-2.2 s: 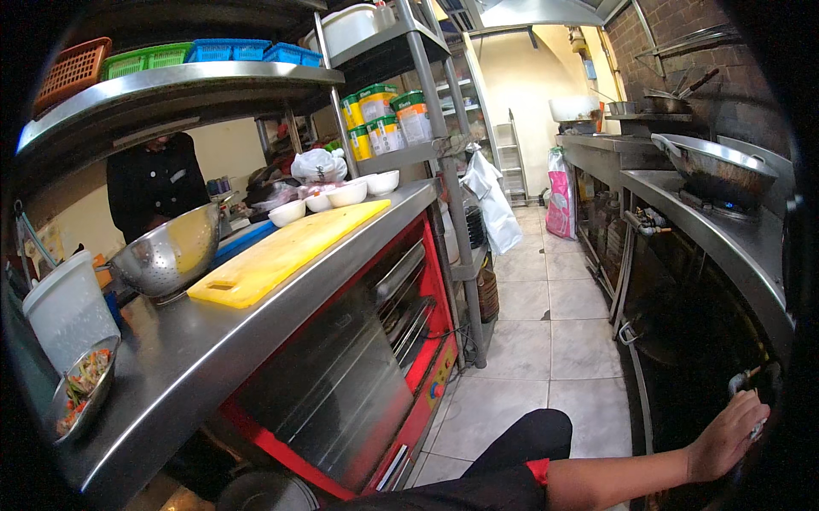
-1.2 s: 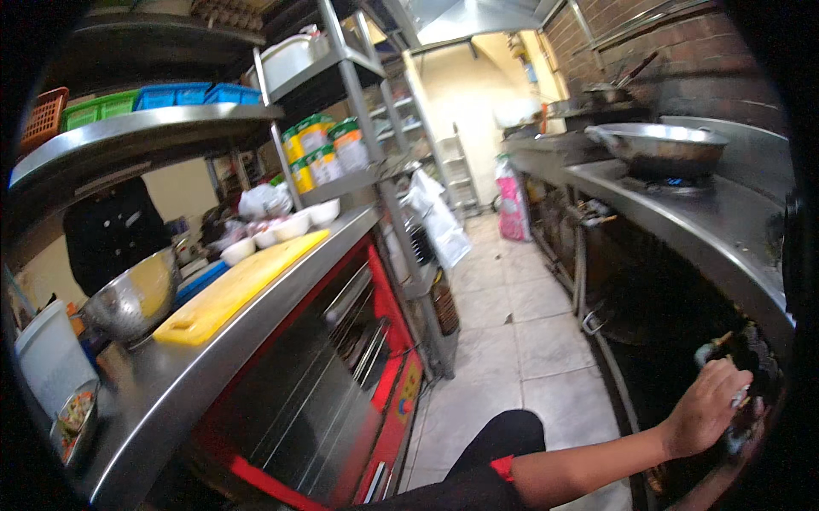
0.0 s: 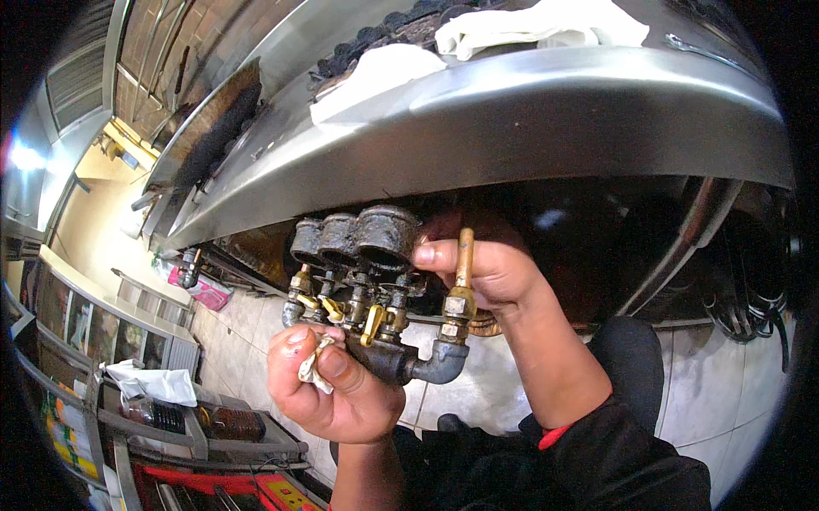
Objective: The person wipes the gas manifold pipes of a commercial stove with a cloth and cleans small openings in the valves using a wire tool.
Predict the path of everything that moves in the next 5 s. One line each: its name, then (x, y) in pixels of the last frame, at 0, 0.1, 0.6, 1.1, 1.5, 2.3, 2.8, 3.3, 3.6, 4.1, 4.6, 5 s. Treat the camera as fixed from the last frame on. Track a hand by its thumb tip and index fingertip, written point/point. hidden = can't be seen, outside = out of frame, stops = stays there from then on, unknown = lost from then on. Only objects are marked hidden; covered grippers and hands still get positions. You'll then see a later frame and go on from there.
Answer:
small crumpled white tissue: (314, 367) (304, 375) (340, 332) (347, 333) (344, 343) (337, 354) (270, 386) (333, 372) stops
left hand: (328, 355)/(292, 332) (310, 369)/(275, 343) (345, 344)/(335, 319) (351, 346)/(347, 319) (346, 346)/(348, 331) (342, 349)/(337, 345) (281, 389)/(262, 368) (339, 381)/(317, 352) (338, 386)/(313, 354) (339, 384)/(314, 355) (345, 383)/(319, 355) (347, 383)/(318, 356)
right hand: (427, 248)/(392, 252) (428, 246)/(393, 251) (461, 219)/(457, 208) (346, 332)/(340, 328) (351, 339)/(346, 336) (366, 319)/(364, 322) (527, 203)/(501, 170) (512, 208)/(436, 210) (505, 217)/(439, 220) (491, 220)/(422, 228) (489, 230)/(473, 234) (465, 223)/(464, 229)

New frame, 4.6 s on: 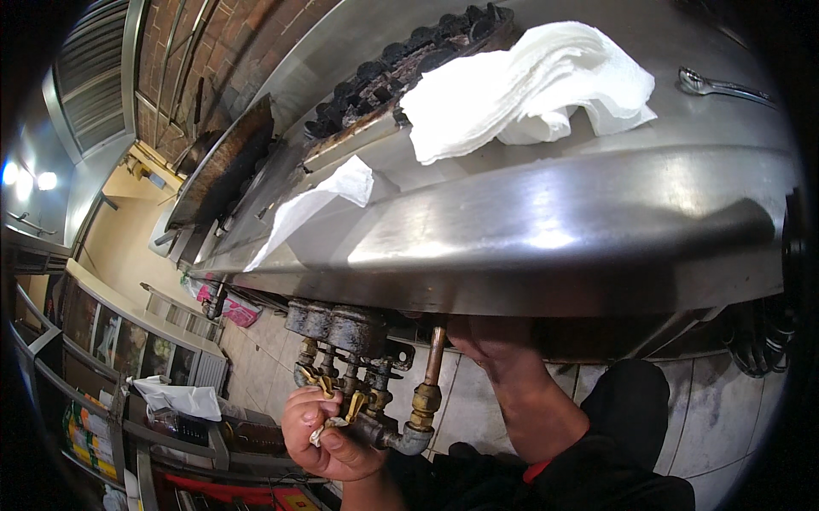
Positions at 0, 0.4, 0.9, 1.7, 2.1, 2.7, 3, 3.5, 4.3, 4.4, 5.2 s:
right hand: (485, 289)/(469, 293) (460, 283)/(458, 289) (467, 292)/(461, 291) (471, 281)/(446, 278) (451, 290)/(427, 296) (412, 335)/(394, 322) (410, 328)/(395, 315) (400, 332)/(393, 321) (407, 336)/(380, 331) (406, 331)/(376, 329) (482, 267)/(459, 262)

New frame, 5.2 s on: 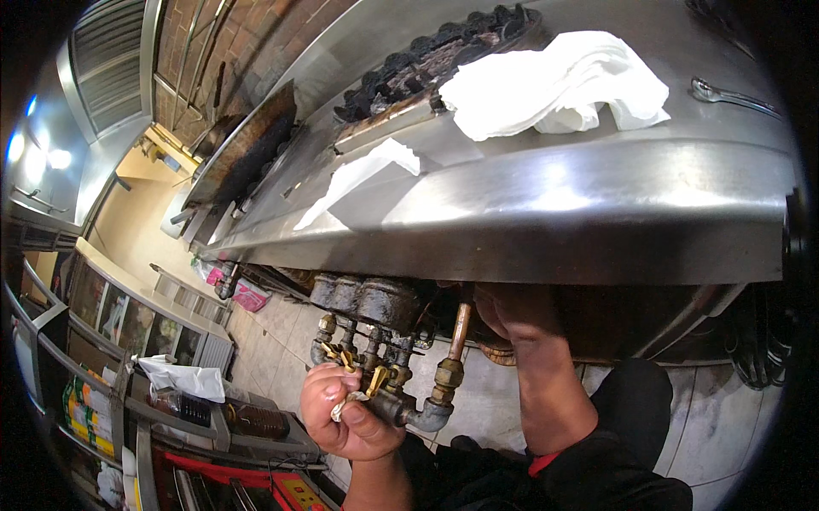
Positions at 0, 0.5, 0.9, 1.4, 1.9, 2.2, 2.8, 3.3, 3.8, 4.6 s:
small crumpled white tissue: (346, 404) (346, 402) (345, 402) (346, 402) (286, 405) (321, 382) (367, 348) (349, 364) (333, 378) (342, 420)
thin cleaning wire: hidden hidden hidden hidden hidden hidden hidden (380, 351) (411, 347) (503, 332)
left hand: (357, 409)/(336, 385) (353, 409)/(335, 386) (355, 408)/(335, 386) (355, 406)/(336, 385) (284, 415)/(276, 380) (351, 357)/(353, 336) (364, 350)/(373, 334) (348, 361)/(352, 354) (338, 371)/(333, 368) (348, 426)/(333, 397)
right hand: (502, 256)/(479, 250) (494, 274)/(445, 261) (494, 279)/(443, 275) (493, 274)/(439, 271) (482, 255)/(461, 245) (409, 344)/(400, 327) (384, 356)/(375, 337) (401, 341)/(396, 332) (529, 276)/(521, 257) (546, 230)/(472, 223)

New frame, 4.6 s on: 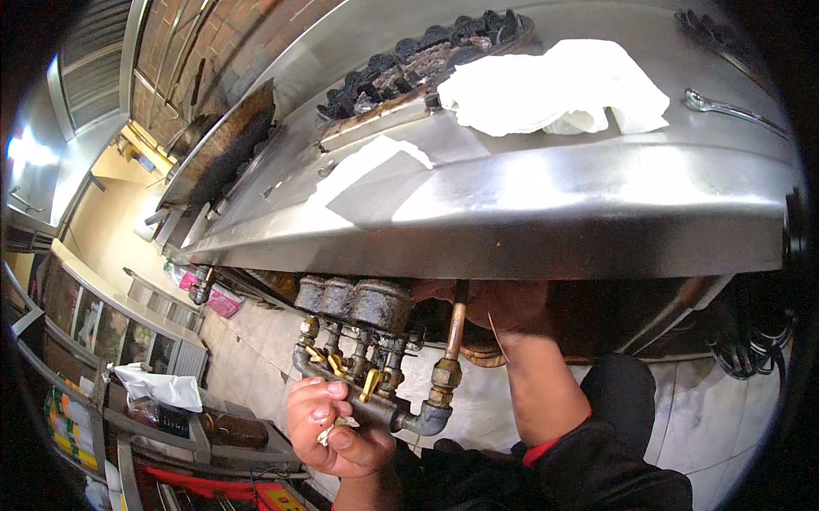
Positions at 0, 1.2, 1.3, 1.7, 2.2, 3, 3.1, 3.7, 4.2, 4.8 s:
right hand: (534, 230)/(461, 224) (437, 279)/(435, 269) (434, 280)/(432, 271) (430, 285)/(432, 273) (436, 278)/(435, 268) (433, 284)/(434, 271) (431, 282)/(431, 272) (413, 311)/(385, 311) (412, 317)/(380, 316) (413, 315)/(400, 319)

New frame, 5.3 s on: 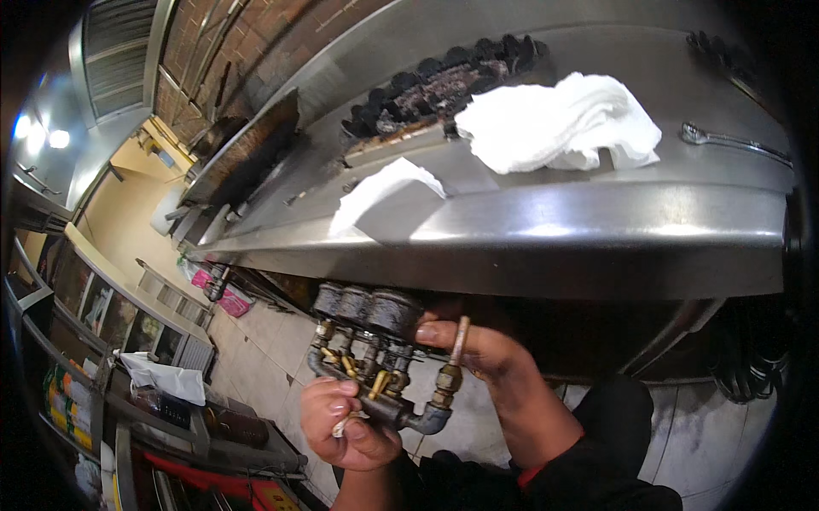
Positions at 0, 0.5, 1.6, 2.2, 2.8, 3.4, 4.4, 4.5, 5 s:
small crumpled white tissue: (346, 423) (343, 423) (342, 421) (341, 421) (302, 404) (355, 369) (349, 387) (353, 392) (326, 384)
thin cleaning wire: hidden hidden hidden (443, 324) (394, 350) (362, 366) (374, 387) hidden hidden
left hand: (354, 427)/(338, 403) (351, 428)/(336, 405) (348, 424)/(334, 398) (348, 426)/(335, 401) (314, 400)/(302, 381) (357, 375)/(357, 354) (354, 387)/(357, 385) (361, 390)/(363, 387) (339, 381)/(340, 381)
right hand: (419, 328)/(397, 325) (427, 327)/(411, 305) (501, 256)/(445, 251) (486, 279)/(429, 278) (436, 311)/(431, 301) (364, 369)/(362, 366) (389, 390)/(388, 381) (387, 392)/(389, 387) (414, 375)/(410, 356)

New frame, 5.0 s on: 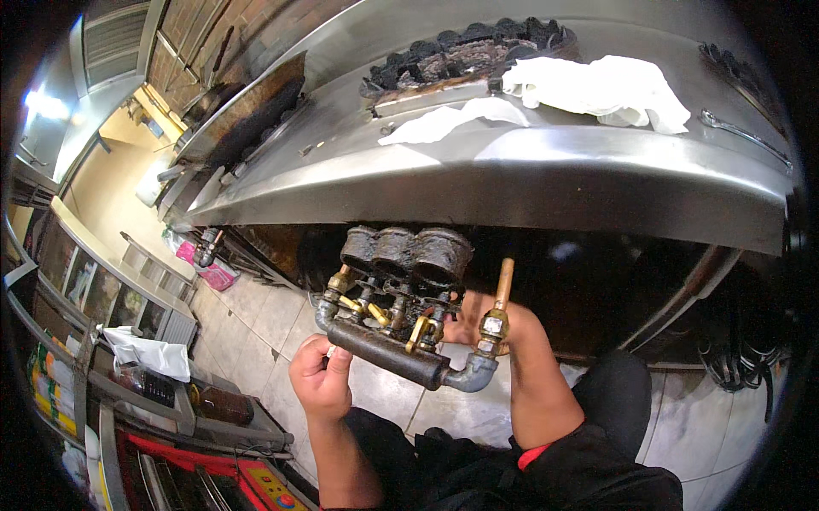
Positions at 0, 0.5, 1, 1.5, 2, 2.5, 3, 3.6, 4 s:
small crumpled white tissue: (333, 351) (340, 358) (352, 369) (352, 374) stops
left hand: (347, 348)/(347, 348) (348, 340)/(352, 331) (360, 380)/(347, 348) (359, 382)/(346, 357) stops
right hand: (428, 341)/(420, 323) (425, 340)/(429, 327) (496, 226)/(485, 228) (460, 265)/(469, 243) (482, 260)/(486, 240) (474, 268)/(483, 241) (474, 269)/(482, 244) stops

